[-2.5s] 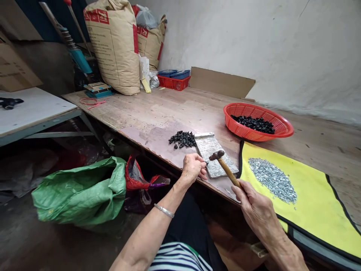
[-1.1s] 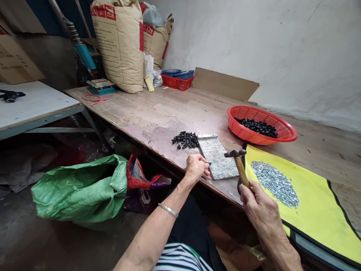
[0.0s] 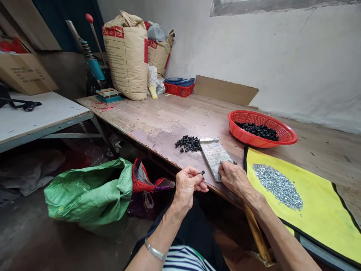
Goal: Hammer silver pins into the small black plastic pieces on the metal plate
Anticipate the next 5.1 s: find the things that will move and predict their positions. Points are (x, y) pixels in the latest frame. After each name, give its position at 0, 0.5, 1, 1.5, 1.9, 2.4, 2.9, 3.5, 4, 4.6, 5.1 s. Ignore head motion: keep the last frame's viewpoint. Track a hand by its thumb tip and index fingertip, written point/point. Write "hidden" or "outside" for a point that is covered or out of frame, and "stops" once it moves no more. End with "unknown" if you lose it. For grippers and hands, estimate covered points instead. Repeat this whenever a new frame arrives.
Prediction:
wooden-handled hammer: (248, 211) (248, 211) (248, 211) (248, 211) (248, 211) (242, 198) (247, 200) (235, 182) (229, 180) (227, 179) (237, 176)
small black plastic piece: (202, 173) (214, 185) (214, 189) (216, 189) (215, 190) (213, 171) (212, 166) stops
left hand: (206, 175)/(199, 175) (217, 186)/(211, 186) (216, 189)/(213, 190) (219, 189)/(215, 190) (218, 189)/(214, 190) (213, 169)/(209, 169) (212, 166)/(211, 164) stops
right hand: (223, 171)/(221, 175) (218, 182)/(217, 185) (216, 187)/(217, 186) (219, 189)/(220, 188) (217, 187)/(219, 189) (238, 193)/(239, 192) (239, 194)/(240, 197) (233, 186)/(229, 183) (233, 185)/(230, 176) (233, 185)/(229, 176) (234, 183)/(234, 172)

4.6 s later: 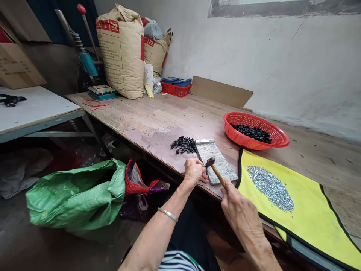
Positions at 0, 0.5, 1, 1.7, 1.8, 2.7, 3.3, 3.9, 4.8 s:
wooden-handled hammer: (222, 181) (233, 178) (219, 179) (231, 188) (234, 190) (236, 197) stops
small black plastic piece: (205, 167) (206, 168) (204, 167) (201, 198) (201, 202) hidden hidden hidden hidden
left hand: (207, 168)/(205, 166) (208, 167)/(205, 166) (206, 168)/(205, 166) (202, 197)/(196, 198) (200, 202)/(195, 204) (203, 226)/(201, 223) (191, 195)/(187, 196) (177, 151)/(176, 150) (186, 169)/(183, 169)
right hand: (228, 187)/(224, 178) (229, 185)/(229, 174) (226, 187)/(224, 179) (232, 187)/(233, 191) (233, 191)/(233, 191) (208, 224)/(210, 232) (268, 169)/(269, 171) (274, 181)/(274, 186) (281, 186)/(275, 185)

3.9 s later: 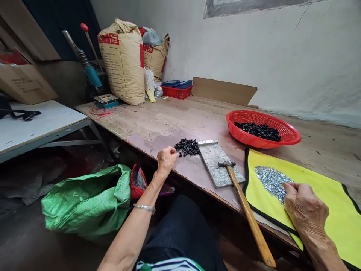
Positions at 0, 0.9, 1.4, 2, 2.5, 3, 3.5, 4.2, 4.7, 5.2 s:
small black plastic piece: hidden (187, 174) (192, 182) (202, 195) (199, 202) (203, 213) (212, 221) (209, 208) (206, 203) (204, 207)
left hand: (179, 155)/(178, 153) (187, 173)/(184, 173) (189, 178)/(189, 179) (207, 200)/(201, 192) (205, 209)/(201, 203) (208, 215)/(203, 214) (217, 222)/(213, 219) (213, 207)/(208, 208) (209, 203)/(204, 204) (207, 208)/(201, 207)
right hand: (285, 182)/(286, 187) (294, 188)/(287, 187) (296, 187)/(288, 187) (286, 203)/(291, 203) (204, 202)/(205, 197) (205, 212)/(206, 206) (214, 220)/(216, 215) (212, 206)/(215, 204) (209, 206)/(210, 202) (206, 211)/(210, 203)

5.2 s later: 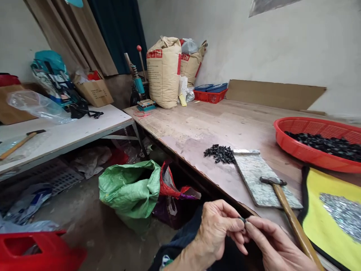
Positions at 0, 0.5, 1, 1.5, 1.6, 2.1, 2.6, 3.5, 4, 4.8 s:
wooden-handled hammer: (292, 218) (298, 237) (318, 241) (295, 211) (281, 209) (280, 204) (303, 228) (288, 202) stops
small black plastic piece: (243, 221) (250, 188) (251, 184) (251, 184) (250, 184) (250, 183) (240, 181) (231, 189) (248, 207) (252, 213)
left hand: (248, 222)/(240, 219) (256, 187)/(243, 185) (253, 185)/(249, 181) (252, 186)/(248, 183) (250, 186)/(248, 182) (254, 184)/(248, 182) (244, 184)/(237, 183) (236, 190)/(228, 190) (254, 210)/(246, 207) (256, 216)/(252, 214)
right hand: (245, 225)/(250, 219) (287, 218)/(293, 225) (293, 218)/(305, 232) (294, 218)/(287, 204) (289, 220)/(280, 210) (287, 215)/(281, 200) (291, 215)/(288, 215) (257, 184)/(254, 188) (253, 207)/(253, 210) (254, 213)/(258, 213)

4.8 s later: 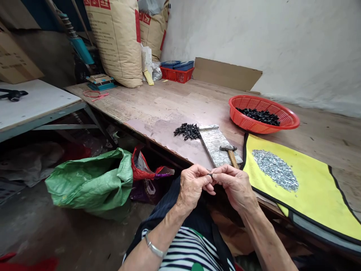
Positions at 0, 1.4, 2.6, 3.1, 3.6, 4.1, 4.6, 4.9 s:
wooden-handled hammer: (234, 160) (248, 184) (238, 171) (237, 171) (234, 173) (232, 171) (248, 166) (252, 164)
small black plastic piece: (211, 175) (215, 157) stops
left hand: (213, 177)/(211, 177) (216, 157)/(212, 155) (216, 157)/(212, 157) (214, 158)/(212, 157) stops
right hand: (213, 175)/(215, 175) (236, 174)/(240, 176) (244, 176)/(239, 169) (240, 179)/(236, 171) (239, 180)/(235, 172) (234, 179)/(230, 172) (242, 174)/(241, 162) (247, 172)/(246, 160)

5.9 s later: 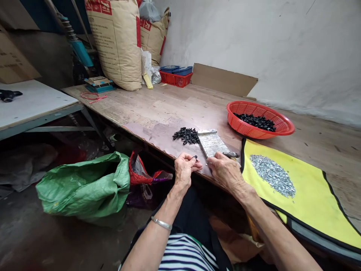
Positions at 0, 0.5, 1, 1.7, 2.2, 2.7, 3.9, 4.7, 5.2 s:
wooden-handled hammer: (246, 203) (246, 203) (246, 203) (246, 203) (246, 203) (246, 203) (236, 180) (230, 175) (239, 171)
small black plastic piece: (196, 157) (194, 165) (211, 174) (209, 179) (214, 180) (220, 178) (211, 162) stops
left hand: (197, 157)/(192, 159) (197, 163)/(192, 165) (213, 174)/(209, 173) (212, 178)/(210, 179) (219, 183)/(213, 182) (223, 177)/(218, 178) (212, 164)/(210, 162) stops
right hand: (212, 163)/(211, 166) (210, 163)/(211, 169) (215, 172)/(215, 175) (212, 177)/(214, 177) (218, 181)/(218, 179) (223, 176)/(223, 175) (236, 182)/(236, 187) (234, 181)/(233, 183) (235, 182)/(235, 175)

